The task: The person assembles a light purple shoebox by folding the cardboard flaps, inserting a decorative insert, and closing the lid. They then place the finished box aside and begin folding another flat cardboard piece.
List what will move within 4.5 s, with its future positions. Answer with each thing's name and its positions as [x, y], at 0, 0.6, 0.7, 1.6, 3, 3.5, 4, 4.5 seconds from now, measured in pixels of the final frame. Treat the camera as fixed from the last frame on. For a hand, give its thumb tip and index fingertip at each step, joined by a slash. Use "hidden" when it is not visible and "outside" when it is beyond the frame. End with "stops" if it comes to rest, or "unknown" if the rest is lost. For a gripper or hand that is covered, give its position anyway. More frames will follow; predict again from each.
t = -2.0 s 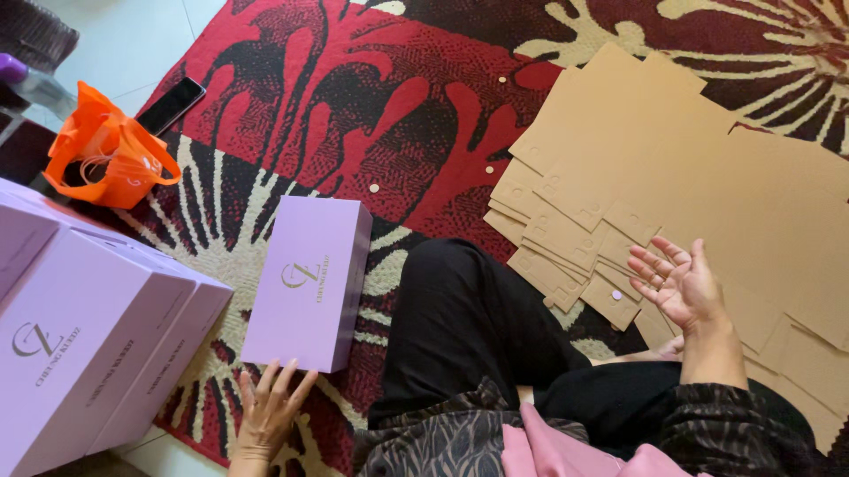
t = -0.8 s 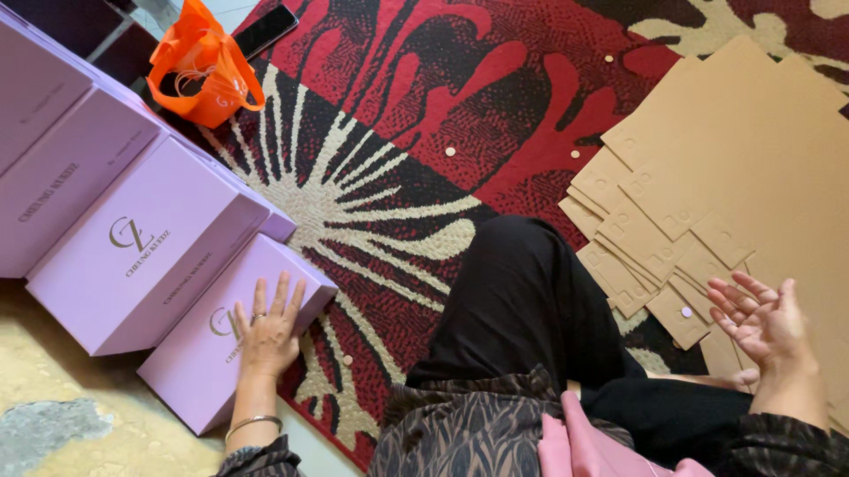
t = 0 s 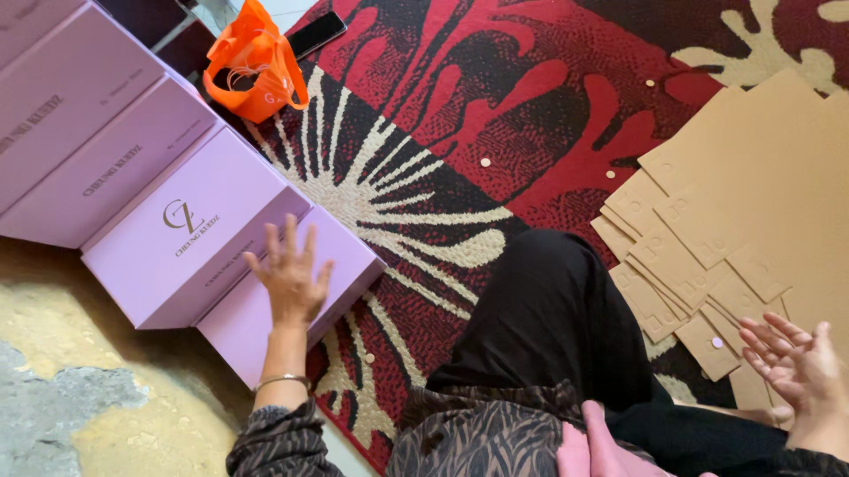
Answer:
cardboard box blank, brown inside and purple outside: [776, 205] [776, 205] [776, 205] [776, 205] [776, 205] outside [810, 254] [809, 245]
left hand: [334, 266]/[310, 225] [270, 242]/[211, 193] [316, 244]/[245, 199] [378, 275]/[375, 243] outside [645, 253]/[666, 218] [664, 311]/[675, 306] [679, 296]/[675, 291]
right hand: [830, 320]/[763, 314] [829, 317]/[761, 313] [831, 317]/[763, 312] [829, 309]/[761, 302] [723, 274]/[761, 257] [739, 266]/[739, 272] [679, 312]/[681, 306] [696, 301]/[701, 297]

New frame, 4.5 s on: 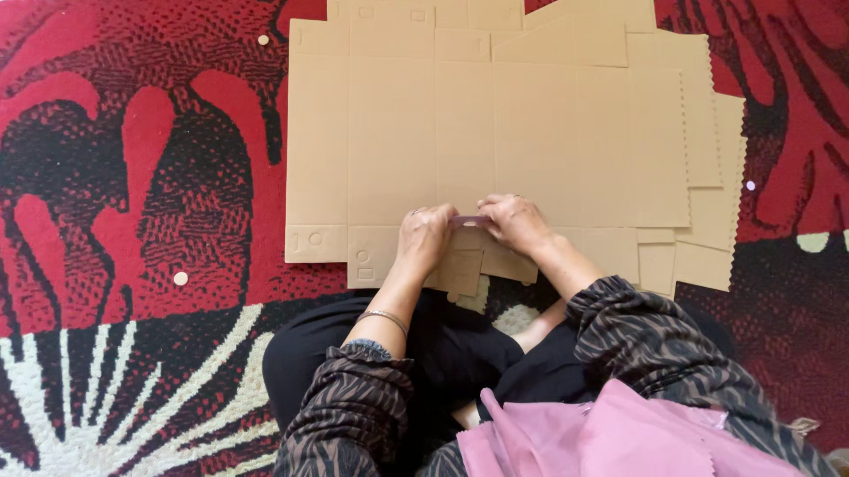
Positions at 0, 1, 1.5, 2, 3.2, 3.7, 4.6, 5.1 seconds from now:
left hand: [458, 220]/[453, 218] [456, 223]/[434, 193] [455, 223]/[426, 188] [455, 225]/[415, 165] [402, 227]/[392, 204] [394, 204]/[355, 177] [398, 213]/[354, 170] [337, 193]/[286, 179]
right hand: [470, 220]/[471, 212] [471, 220]/[479, 190] [466, 219]/[465, 210] [505, 267]/[483, 272] [477, 241]/[461, 225] [449, 207]/[454, 200] [447, 240]/[436, 203] [455, 207]/[471, 154]

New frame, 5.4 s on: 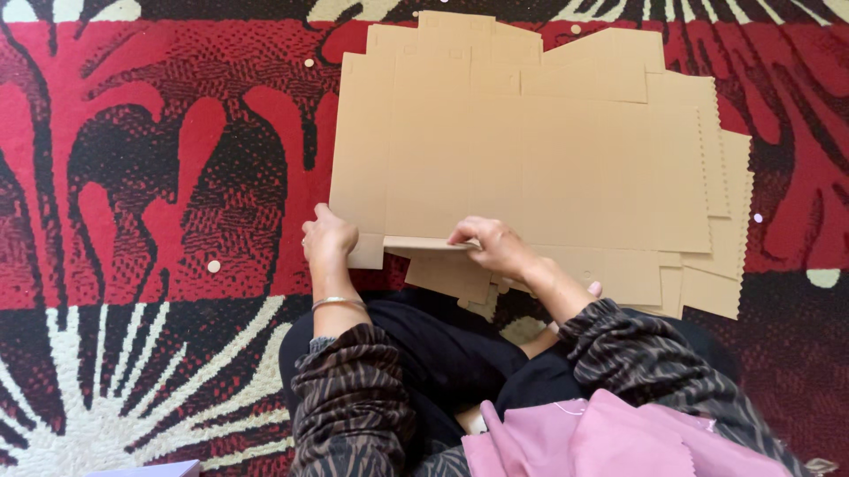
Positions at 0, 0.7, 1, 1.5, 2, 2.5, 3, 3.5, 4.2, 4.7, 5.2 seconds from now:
cardboard box blank, brown inside and purple outside: [517, 170] [570, 157] [551, 166] [573, 177] [528, 197] [492, 136] [515, 106] [534, 113] [537, 112] [528, 113] [523, 115]
left hand: [347, 221]/[321, 206] [404, 222]/[406, 213] [395, 198]/[385, 204] [461, 244]/[454, 244] [372, 172]/[371, 172] [367, 193]/[361, 186] [408, 209]/[413, 212] [429, 215]/[434, 215] [443, 225]/[444, 214] [434, 210]/[448, 213] [449, 197]/[431, 179]
right hand: [468, 247]/[452, 239] [544, 238]/[511, 222] [522, 266]/[490, 247] [473, 263]/[468, 247] [496, 321]/[489, 312] [546, 281]/[532, 280] [558, 237]/[542, 224] [472, 245]/[457, 213] [476, 244]/[454, 225] [474, 237]/[456, 207] [502, 210]/[488, 191]

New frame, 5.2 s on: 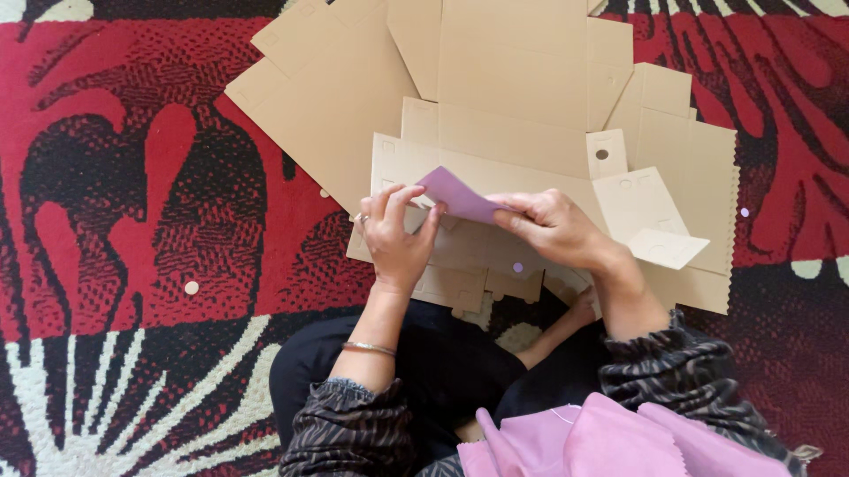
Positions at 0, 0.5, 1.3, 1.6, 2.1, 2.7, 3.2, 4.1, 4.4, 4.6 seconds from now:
cardboard box blank, brown inside and purple outside: [515, 119] [514, 122] [515, 116] [514, 128] [524, 115] [517, 119] [522, 122] [516, 118] [492, 104] [469, 97]
left hand: [440, 206]/[420, 188] [459, 232]/[432, 181] [457, 227]/[459, 206] [465, 229]/[461, 224] [417, 198]/[350, 178] [436, 224]/[428, 170] [451, 235]/[440, 183] [434, 226]/[434, 195] [385, 197]/[386, 184] [350, 198]/[352, 177]
right hand: [496, 219]/[481, 200] [475, 230]/[469, 211] [464, 232]/[467, 214] [478, 227]/[488, 224] [480, 208]/[488, 203] [459, 237]/[464, 230] [450, 234]/[461, 208] [443, 244]/[438, 192] [512, 226]/[517, 178] [562, 229]/[593, 198]

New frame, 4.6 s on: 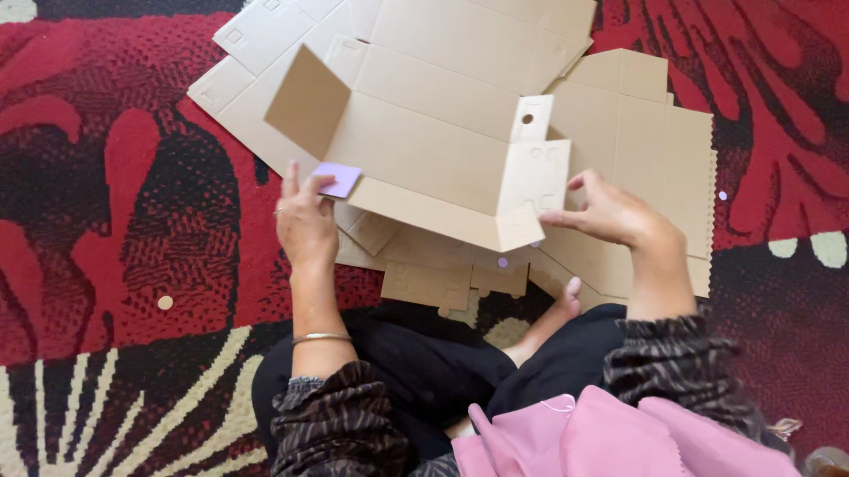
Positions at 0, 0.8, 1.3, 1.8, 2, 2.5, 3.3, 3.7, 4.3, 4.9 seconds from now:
cardboard box blank, brown inside and purple outside: [444, 90] [398, 85] [447, 97] [571, 191] [573, 189] [559, 203] [547, 200] [545, 201] [544, 203] [538, 203]
left hand: [327, 200]/[328, 178] [427, 204]/[420, 208] [363, 179]/[350, 158] [424, 225]/[442, 185] [425, 236]/[444, 151] [435, 261]/[481, 189] [430, 211]/[412, 229] [427, 210]/[410, 236] [422, 211]/[421, 225] [422, 213]/[415, 227]
right hand: [545, 222]/[574, 188] [528, 194]/[506, 155] [474, 200]/[480, 196] [493, 241]/[493, 222] [488, 233]/[492, 212] [470, 267]/[474, 246] [436, 263]/[445, 237] [433, 253]/[443, 256] [423, 264]/[443, 241] [460, 321]/[450, 298]

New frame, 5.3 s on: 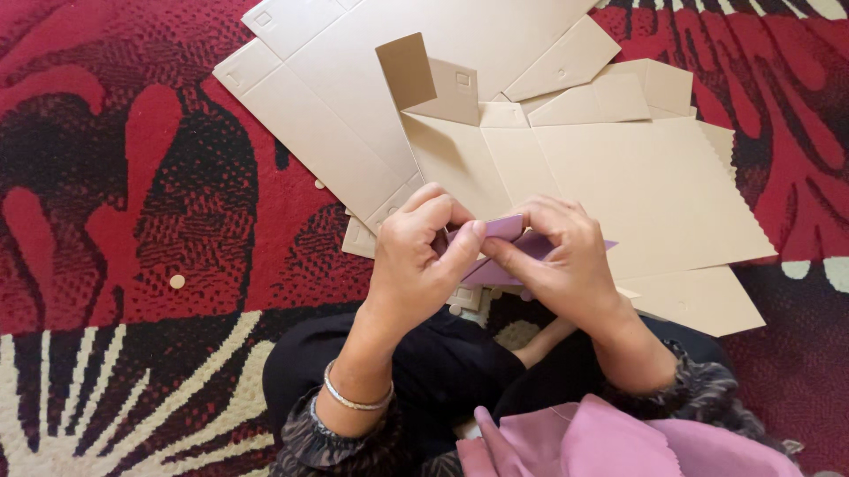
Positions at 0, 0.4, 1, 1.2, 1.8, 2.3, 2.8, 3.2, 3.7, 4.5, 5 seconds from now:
cardboard box blank, brown inside and purple outside: [570, 201] [572, 200] [580, 195] [581, 188] [578, 200] [575, 199] [560, 206] [557, 205] [560, 204] [592, 210] [600, 215]
left hand: [479, 224]/[470, 233] [488, 232]/[483, 230] [461, 218]/[455, 224] [463, 228]/[454, 231] [458, 238]/[454, 240] [437, 229]/[438, 235] [442, 240]/[443, 245] [446, 236]/[442, 245] [442, 229]/[441, 238] [489, 248]/[454, 257] [477, 239]/[452, 251]
right hand: [481, 247]/[504, 238] [484, 240]/[500, 231] [506, 252]/[504, 244] [498, 257]/[493, 252] [482, 262]/[487, 249] [471, 267]/[472, 263] [477, 272]/[472, 277] [473, 264]/[479, 275] [470, 263]/[476, 272] [482, 275]/[492, 289] [484, 276]/[494, 293]

